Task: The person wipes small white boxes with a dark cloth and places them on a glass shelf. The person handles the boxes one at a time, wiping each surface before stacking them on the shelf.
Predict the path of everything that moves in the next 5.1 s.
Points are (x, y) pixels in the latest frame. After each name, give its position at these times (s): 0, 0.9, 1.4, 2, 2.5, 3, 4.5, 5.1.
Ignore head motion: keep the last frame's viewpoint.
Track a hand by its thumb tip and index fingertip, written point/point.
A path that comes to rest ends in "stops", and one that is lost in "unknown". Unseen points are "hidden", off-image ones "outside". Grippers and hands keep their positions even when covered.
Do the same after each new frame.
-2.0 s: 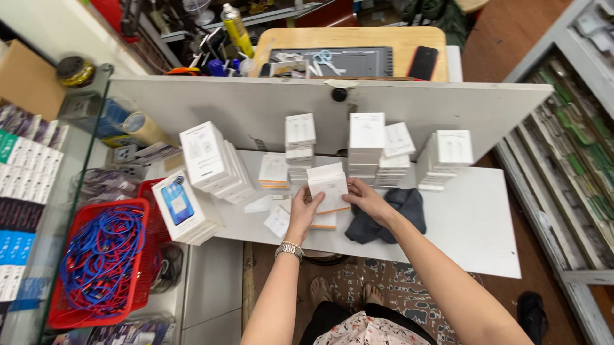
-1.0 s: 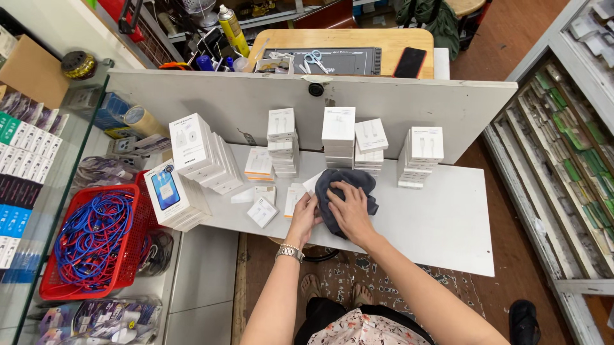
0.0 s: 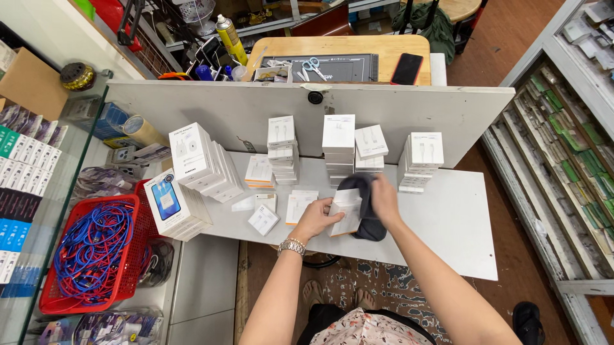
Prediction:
dark grey cloth: (367, 204) (365, 204) (380, 209) stops
stack of small white boxes with orange edges: (344, 212) (322, 211) (300, 203) (302, 206) (310, 196) (311, 177) stops
left hand: (343, 215)/(340, 208) (316, 206)/(309, 192) (290, 192)/(283, 189) (288, 196)/(293, 205) (296, 193)/(301, 200) (290, 179)/(293, 186) (250, 166)/(246, 169) (250, 176)/(232, 177)
right hand: (375, 180)/(370, 176) (365, 188)/(369, 179) (348, 191)/(356, 179) (310, 210)/(316, 212) (314, 200)/(318, 200) (316, 181)/(322, 191) (267, 173)/(273, 177) (269, 174)/(268, 182)

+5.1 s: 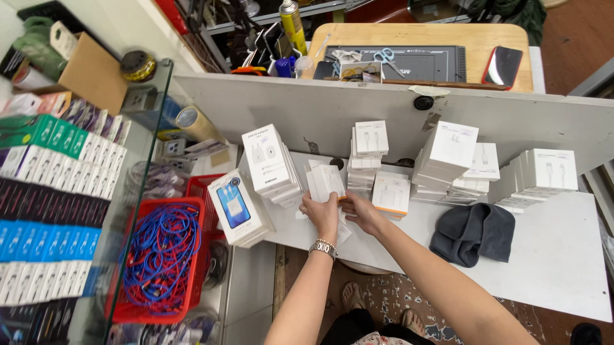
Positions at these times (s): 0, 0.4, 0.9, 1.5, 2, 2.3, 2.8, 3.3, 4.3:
dark grey cloth: (472, 233) (472, 233) (472, 233) (467, 240) (484, 247) (473, 247) (455, 237) (451, 242) (470, 265)
stack of small white boxes with orange edges: (326, 183) (362, 232) (395, 253) (421, 245) (444, 244) (442, 255) (380, 250) (394, 256) (424, 270)
left hand: (333, 195)/(309, 192) (357, 248)/(340, 236) (392, 260)/(379, 259) (421, 255)/(402, 238) (445, 252)/(436, 236) (445, 259)/(437, 243) (365, 251)/(354, 247) (391, 259)/(389, 254) (422, 280)/(406, 256)
right hand: (348, 191)/(341, 197) (371, 237)/(366, 234) (426, 253)/(423, 242) (501, 231)/(511, 222) (484, 253)/(481, 234) (468, 241)/(466, 232) (440, 234)/(439, 231) (416, 251)/(414, 242) (452, 238)/(443, 230)

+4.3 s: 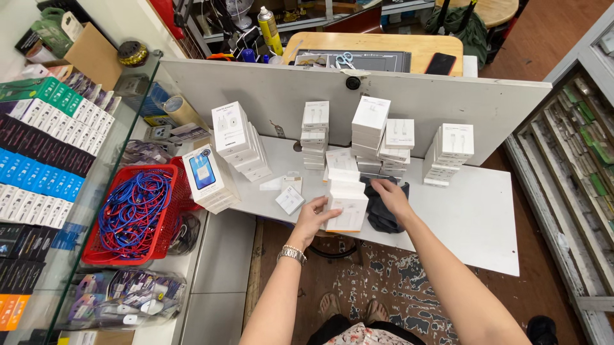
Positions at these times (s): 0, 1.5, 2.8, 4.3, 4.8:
dark grey cloth: (385, 205) (377, 189) stops
stack of small white boxes with orange edges: (346, 207) (273, 191) (189, 335) outside outside
left hand: (339, 210)/(334, 197) (272, 176)/(285, 180) (195, 313)/(203, 300) outside outside
right hand: (373, 184)/(369, 181) (297, 179)/(295, 180) (211, 267)/(209, 269) outside outside

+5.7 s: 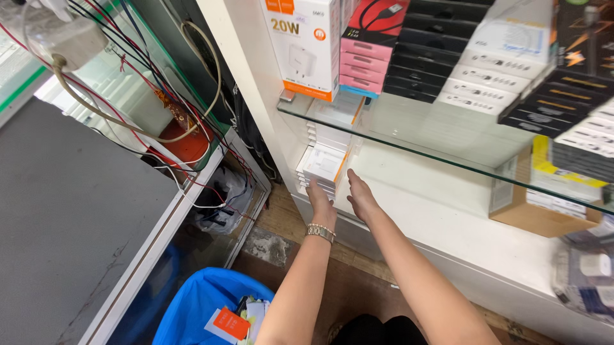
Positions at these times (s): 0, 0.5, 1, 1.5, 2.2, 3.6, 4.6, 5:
left hand: (313, 178)/(315, 178) (386, 204)/(388, 199) (509, 228)/(513, 225) outside outside outside outside outside
right hand: (350, 170)/(351, 175) (405, 201)/(395, 198) (537, 243)/(520, 229) outside outside outside outside outside

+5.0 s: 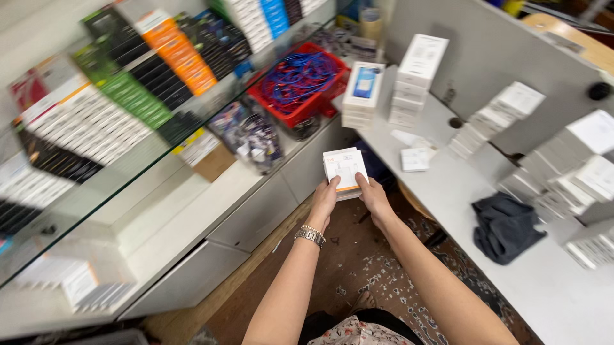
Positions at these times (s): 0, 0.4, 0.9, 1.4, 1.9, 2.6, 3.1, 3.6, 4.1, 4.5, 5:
stack of small white boxes with orange edges: (345, 172) (256, 187) (178, 216) (93, 255) (53, 261) (41, 258) (42, 259) (33, 278) stops
left hand: (337, 177)/(338, 177) (257, 192)/(262, 194) (187, 221)/(195, 224) (116, 256)/(129, 254) (86, 255)/(97, 265) (51, 274)/(81, 257) (59, 278)/(85, 262) (121, 251)/(126, 244) (173, 218)/(179, 209) (232, 189)/(237, 183) (322, 160)/(328, 156)
right hand: (359, 174)/(355, 178) (280, 183)/(282, 188) (213, 204)/(220, 207) (127, 234)/(141, 235) (90, 236)/(108, 227) (82, 246)/(99, 242) (84, 246)/(98, 249) (128, 231)/(128, 234) (187, 203)/(184, 204) (249, 182)/(244, 181) (342, 159)/(334, 158)

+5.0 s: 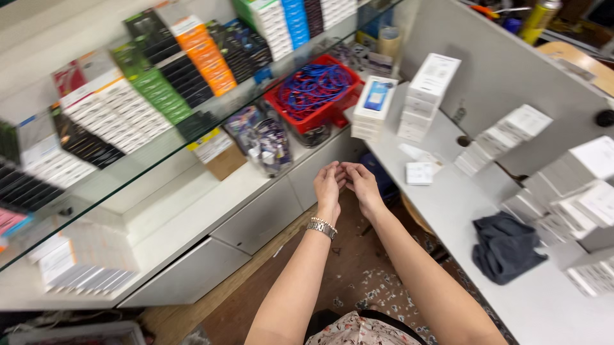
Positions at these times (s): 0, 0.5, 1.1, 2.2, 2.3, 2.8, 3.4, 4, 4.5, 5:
dark grey cloth: (506, 246) (506, 246) (506, 246) (506, 246) (506, 246) (492, 263) (481, 166) (453, 113) (483, 122) (511, 168)
white Samsung charger box: (434, 76) (434, 76) (434, 76) (434, 76) (434, 76) (434, 76) (434, 76) (437, 82) (479, 100) (458, 150)
left hand: (331, 167)/(337, 163) (411, 174)/(418, 173) (443, 146)/(449, 148) (486, 199)/(490, 201) (491, 219)/(494, 221) (485, 234)/(478, 239) (449, 140)/(434, 129) (442, 103)/(411, 88) (472, 136)/(454, 104) (445, 132)/(447, 136)
right hand: (351, 168)/(343, 165) (432, 180)/(423, 176) (461, 153)/(453, 149) (509, 208)/(503, 205) (513, 227)/(510, 225) (483, 249)/(498, 255) (499, 154)/(500, 160) (471, 108)/(470, 102) (481, 115)/(499, 110) (500, 155)/(508, 150)

